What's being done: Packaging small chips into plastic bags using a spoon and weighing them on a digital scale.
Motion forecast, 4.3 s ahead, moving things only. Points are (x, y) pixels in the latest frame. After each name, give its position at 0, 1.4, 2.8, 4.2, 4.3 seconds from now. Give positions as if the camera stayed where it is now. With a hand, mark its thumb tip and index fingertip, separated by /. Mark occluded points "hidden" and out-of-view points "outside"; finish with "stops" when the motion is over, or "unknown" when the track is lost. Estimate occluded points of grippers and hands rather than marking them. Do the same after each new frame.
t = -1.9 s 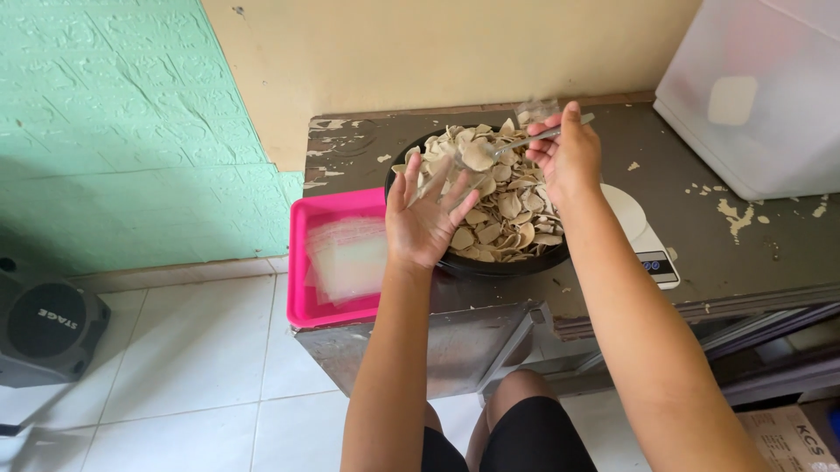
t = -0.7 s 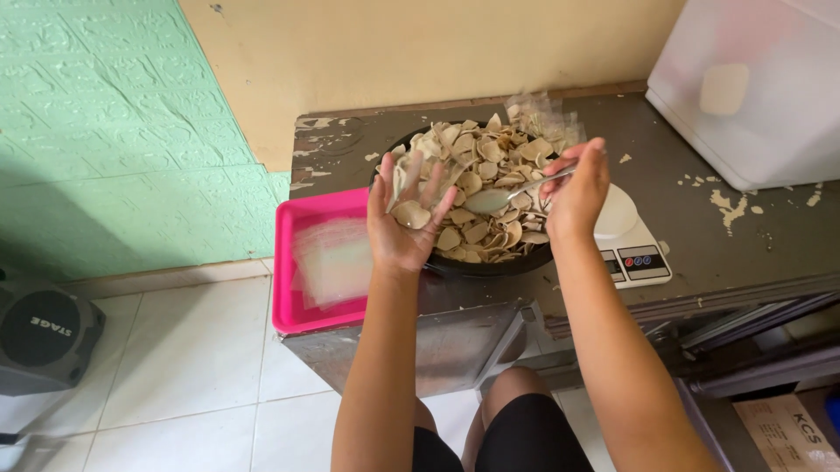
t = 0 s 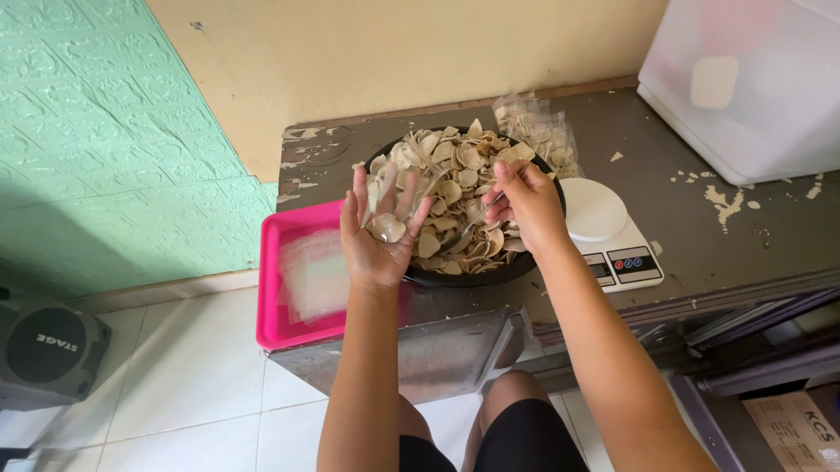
metal spoon: (483, 214) (479, 205) (482, 181) (483, 199) (479, 199)
small clear plastic bag of chips: (396, 203) (397, 206) (410, 204) (380, 196) (381, 196)
left hand: (349, 189)/(360, 167) (349, 191)/(360, 168) (377, 183)/(390, 164) (335, 203)/(334, 179) (336, 202)/(335, 179)
right hand: (498, 161)/(499, 184) (503, 166)/(486, 188) (545, 147)/(511, 164) (506, 156)/(497, 178) (501, 155)/(494, 180)

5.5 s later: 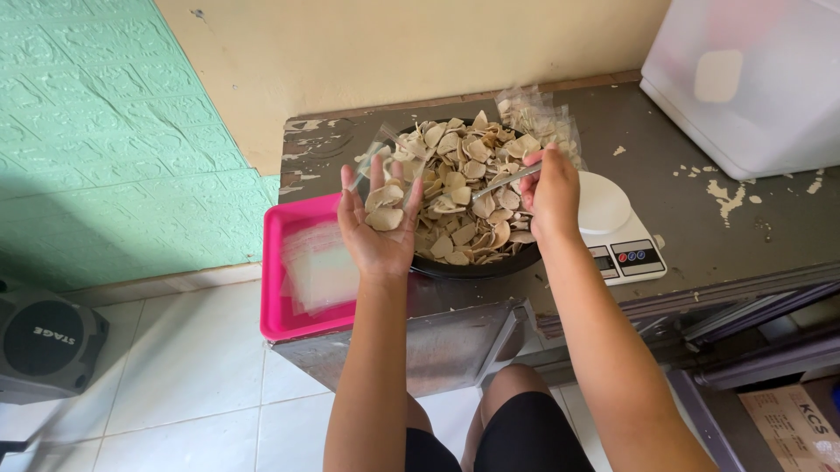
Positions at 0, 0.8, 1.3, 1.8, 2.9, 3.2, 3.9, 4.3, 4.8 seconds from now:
metal spoon: (508, 178) (533, 159) (503, 161) (464, 167) (499, 204) (486, 205) (482, 205) (483, 202) (487, 194)
small clear plastic bag of chips: (390, 186) (408, 192) (413, 194) (410, 198) (383, 188) stops
left hand: (344, 191)/(345, 167) (371, 177)/(379, 158) (380, 176)/(392, 157) (376, 176)/(393, 158) (340, 191)/(341, 167) stops
right hand: (555, 146)/(527, 161) (604, 148)/(569, 149) (573, 142)/(538, 146) (522, 151)/(498, 153) (526, 145)/(511, 176) (511, 150)/(504, 172) (509, 154)/(500, 174) (520, 155)/(512, 177) (521, 155)/(508, 173)

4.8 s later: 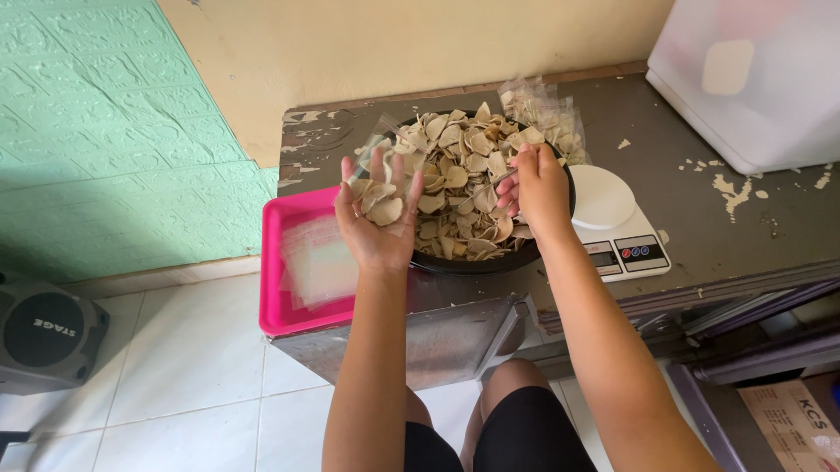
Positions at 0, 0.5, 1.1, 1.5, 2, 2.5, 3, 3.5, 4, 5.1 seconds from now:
metal spoon: (491, 187) (477, 188) (478, 188) (489, 192) (516, 172) (539, 151) (494, 160) (528, 149) (527, 177) (502, 195)
small clear plastic bag of chips: (385, 181) (385, 181) (384, 181) (385, 180) (404, 184) (412, 187) (417, 187) (390, 179) stops
left hand: (343, 183)/(345, 159) (343, 182)/(345, 159) (342, 183)/(343, 158) (341, 183)/(342, 158) (366, 169)/(374, 149) (380, 165)/(394, 147) (386, 163)/(402, 146) (346, 176)/(359, 150) (341, 181)/(347, 156) (344, 179)/(352, 153)
right hand: (526, 148)/(513, 166) (519, 151)/(504, 162) (526, 149)/(507, 162) (534, 146)/(513, 162) (592, 140)/(565, 150) (618, 142)/(590, 144) (571, 135)/(543, 142) (609, 140)/(577, 144) (556, 135)/(538, 164) (549, 136)/(531, 161)

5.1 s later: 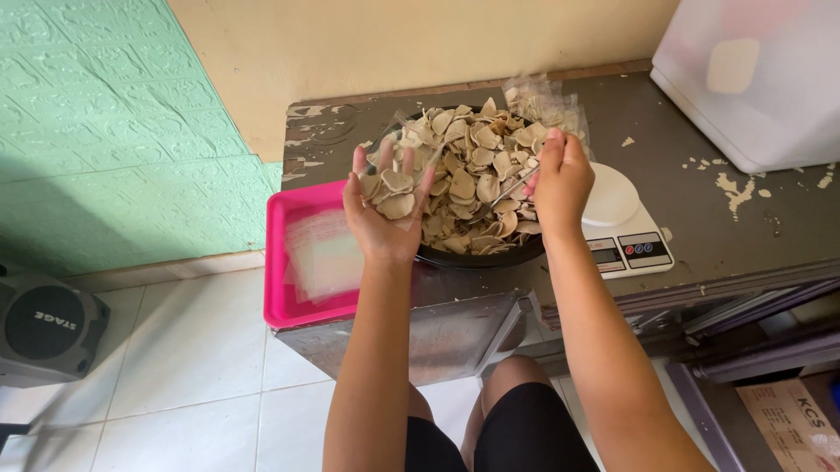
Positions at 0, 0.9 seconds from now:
metal spoon: (509, 190) (495, 180)
right hand: (557, 131)/(539, 157) (533, 137)/(517, 157)

